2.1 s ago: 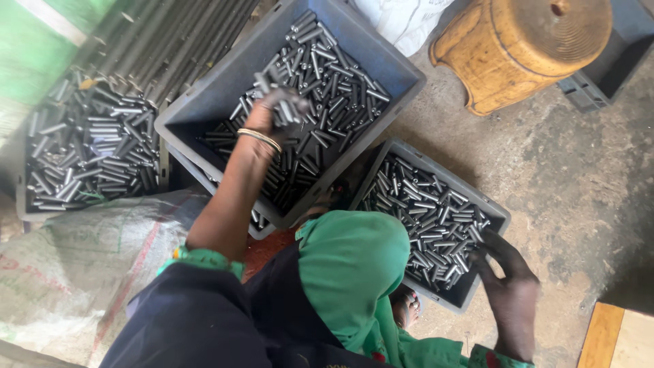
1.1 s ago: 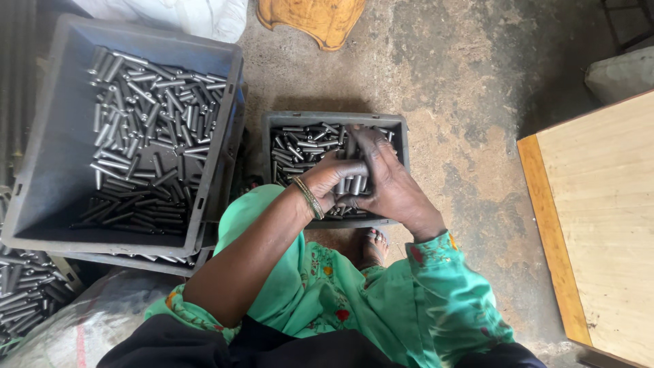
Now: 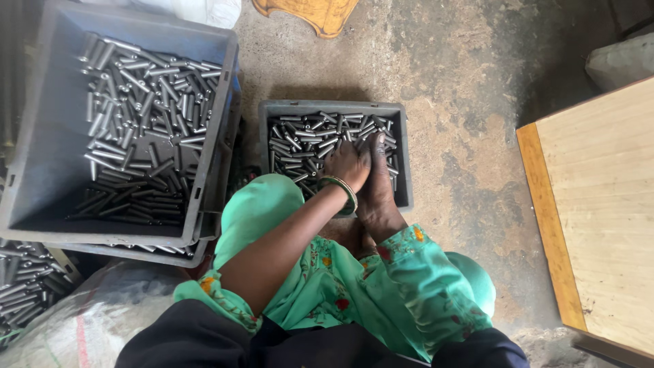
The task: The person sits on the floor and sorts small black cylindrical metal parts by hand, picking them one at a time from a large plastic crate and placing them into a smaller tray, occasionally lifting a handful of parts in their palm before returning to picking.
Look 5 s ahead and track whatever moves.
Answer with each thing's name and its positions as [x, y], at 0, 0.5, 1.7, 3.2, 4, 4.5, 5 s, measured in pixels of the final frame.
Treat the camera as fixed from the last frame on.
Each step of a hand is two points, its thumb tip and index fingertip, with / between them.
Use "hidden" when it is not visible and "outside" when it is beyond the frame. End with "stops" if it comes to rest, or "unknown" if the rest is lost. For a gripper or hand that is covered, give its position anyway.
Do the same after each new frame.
bunch of short metal tubes: [368, 158] [373, 163] [434, 183] outside outside outside outside
left hand: [371, 146]/[349, 149] [387, 144]/[379, 150] [315, 96]/[347, 99] [296, 97]/[297, 99] [305, 102]/[300, 98] stops
right hand: [380, 138]/[363, 130] [386, 141]/[378, 139] [400, 158]/[467, 164] outside outside outside outside

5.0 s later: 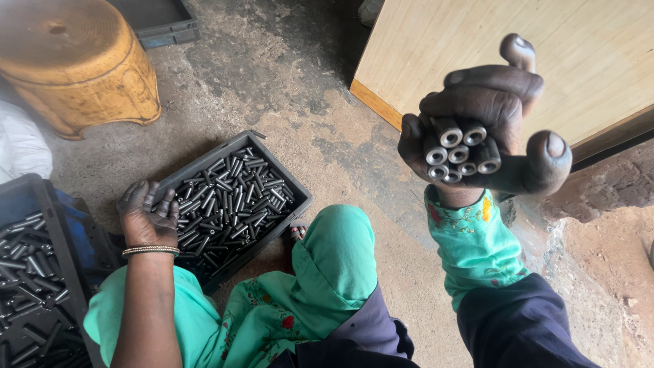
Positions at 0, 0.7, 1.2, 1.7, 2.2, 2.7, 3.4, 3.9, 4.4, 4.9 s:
bunch of short metal tubes: [460, 149] [345, 125] [304, 157] [265, 172] hidden hidden hidden hidden hidden hidden
left hand: [144, 183]/[140, 182] [153, 188]/[149, 188] [156, 186]/[150, 187] [168, 184]/[141, 180] [352, 278]/[330, 260] [369, 282]/[347, 258] [65, 323]/[10, 309] [119, 344]/[113, 310] outside/[125, 325] [128, 341]/[128, 320]
right hand: [423, 96]/[507, 92] [359, 85]/[355, 85] [306, 126]/[305, 134] [261, 154]/[264, 152] [260, 142]/[261, 137] [250, 141]/[248, 136] [269, 119]/[265, 116] [246, 137]/[244, 137] [242, 139]/[240, 137] [235, 144]/[229, 141]

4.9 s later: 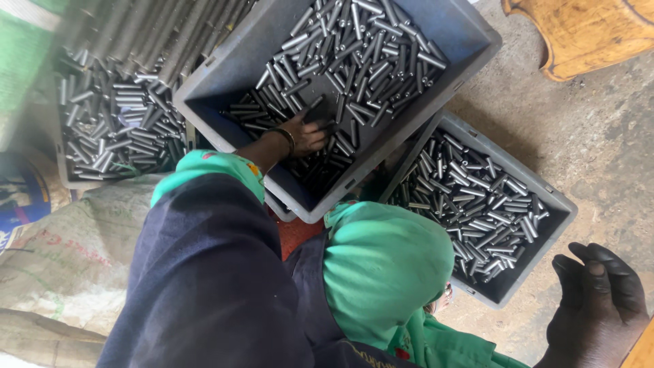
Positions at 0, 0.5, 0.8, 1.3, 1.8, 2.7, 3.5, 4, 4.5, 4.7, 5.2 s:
bunch of short metal tubes: hidden [325, 139] [315, 135] [315, 93] [323, 76] [544, 252] [455, 129] [320, 59] [561, 259] [558, 259] [549, 276]
left hand: [309, 152]/[324, 143] [323, 147]/[336, 137] [316, 149]/[319, 132] [311, 68]/[316, 64] [323, 38]/[326, 37] [583, 233]/[585, 236] [481, 105]/[480, 101] [325, 18]/[322, 35] [590, 196]/[581, 211] [580, 207]/[571, 225] [588, 267]/[583, 256]
right hand: [592, 268]/[594, 257] [594, 272]/[596, 260] [608, 277]/[607, 268] [608, 269]/[608, 258] [559, 254]/[578, 237] [494, 267]/[569, 272] [599, 292]/[627, 306] [585, 264]/[611, 273] [567, 276]/[597, 284] [550, 272]/[577, 275] [485, 293]/[622, 254]

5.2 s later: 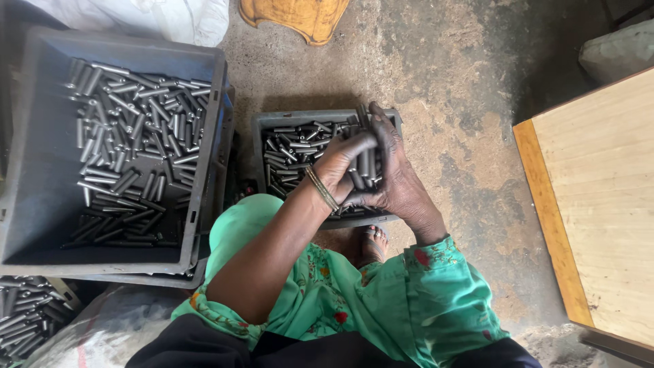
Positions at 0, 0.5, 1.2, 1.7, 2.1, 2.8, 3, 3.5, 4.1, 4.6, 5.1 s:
bunch of short metal tubes: [364, 162] [368, 180] [367, 172] [378, 156] [378, 157] [380, 144] [380, 140] [379, 156] [393, 159] [382, 172] [400, 182]
left hand: [374, 137]/[377, 133] [387, 162]/[384, 156] [379, 161]/[374, 156] [398, 144]/[369, 136] [352, 115]/[352, 100] [318, 109]/[351, 111] [317, 114]/[351, 107] [308, 106]/[352, 94] [311, 107]/[358, 89] stops
right hand: [342, 207]/[374, 114] [385, 191]/[392, 108] [408, 136]/[392, 137] [399, 148]/[374, 146] [403, 134]/[386, 132] [363, 146]/[400, 115] [365, 144]/[411, 109] [350, 155]/[414, 121] [360, 157]/[418, 132] [352, 165]/[425, 142] [365, 180]/[431, 157]

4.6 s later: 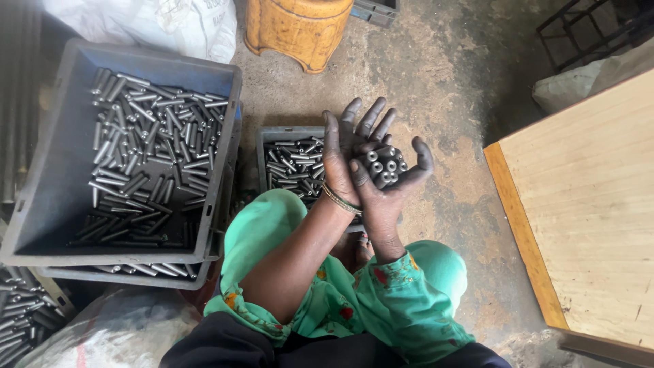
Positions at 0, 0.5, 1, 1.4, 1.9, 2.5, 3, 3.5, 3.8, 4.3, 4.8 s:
bunch of short metal tubes: [384, 168] [400, 176] [410, 179] [559, 239] outside outside outside outside outside outside outside
left hand: [324, 115]/[362, 100] [326, 115]/[364, 102] [341, 120]/[372, 114] [290, 98]/[300, 102] [276, 92]/[278, 100] [282, 98]/[282, 96] stops
right hand: [358, 163]/[420, 141] [369, 175]/[425, 155] [378, 170]/[432, 161] [516, 195]/[620, 235] outside outside outside outside outside outside outside

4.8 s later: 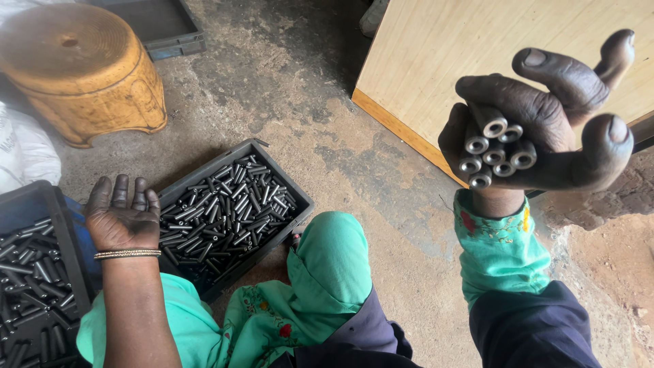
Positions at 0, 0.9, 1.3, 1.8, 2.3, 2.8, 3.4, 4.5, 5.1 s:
bunch of short metal tubes: [495, 149] [490, 144] [503, 141] [318, 154] [296, 163] [289, 168] [272, 222] hidden hidden
left hand: [104, 180]/[107, 178] [107, 178]/[108, 180] [107, 180]/[107, 182] [123, 180]/[122, 179] [116, 178]/[111, 174] [112, 173]/[108, 170] [87, 179]/[86, 173] [33, 329]/outside [101, 296]/[64, 340]
right hand: [488, 75]/[547, 95] [489, 71]/[529, 78] [456, 83]/[500, 82] [325, 122]/[318, 117] [290, 135]/[286, 130] [281, 139]/[278, 137] [257, 212]/[261, 212] [243, 172]/[236, 161] [238, 186]/[228, 176]

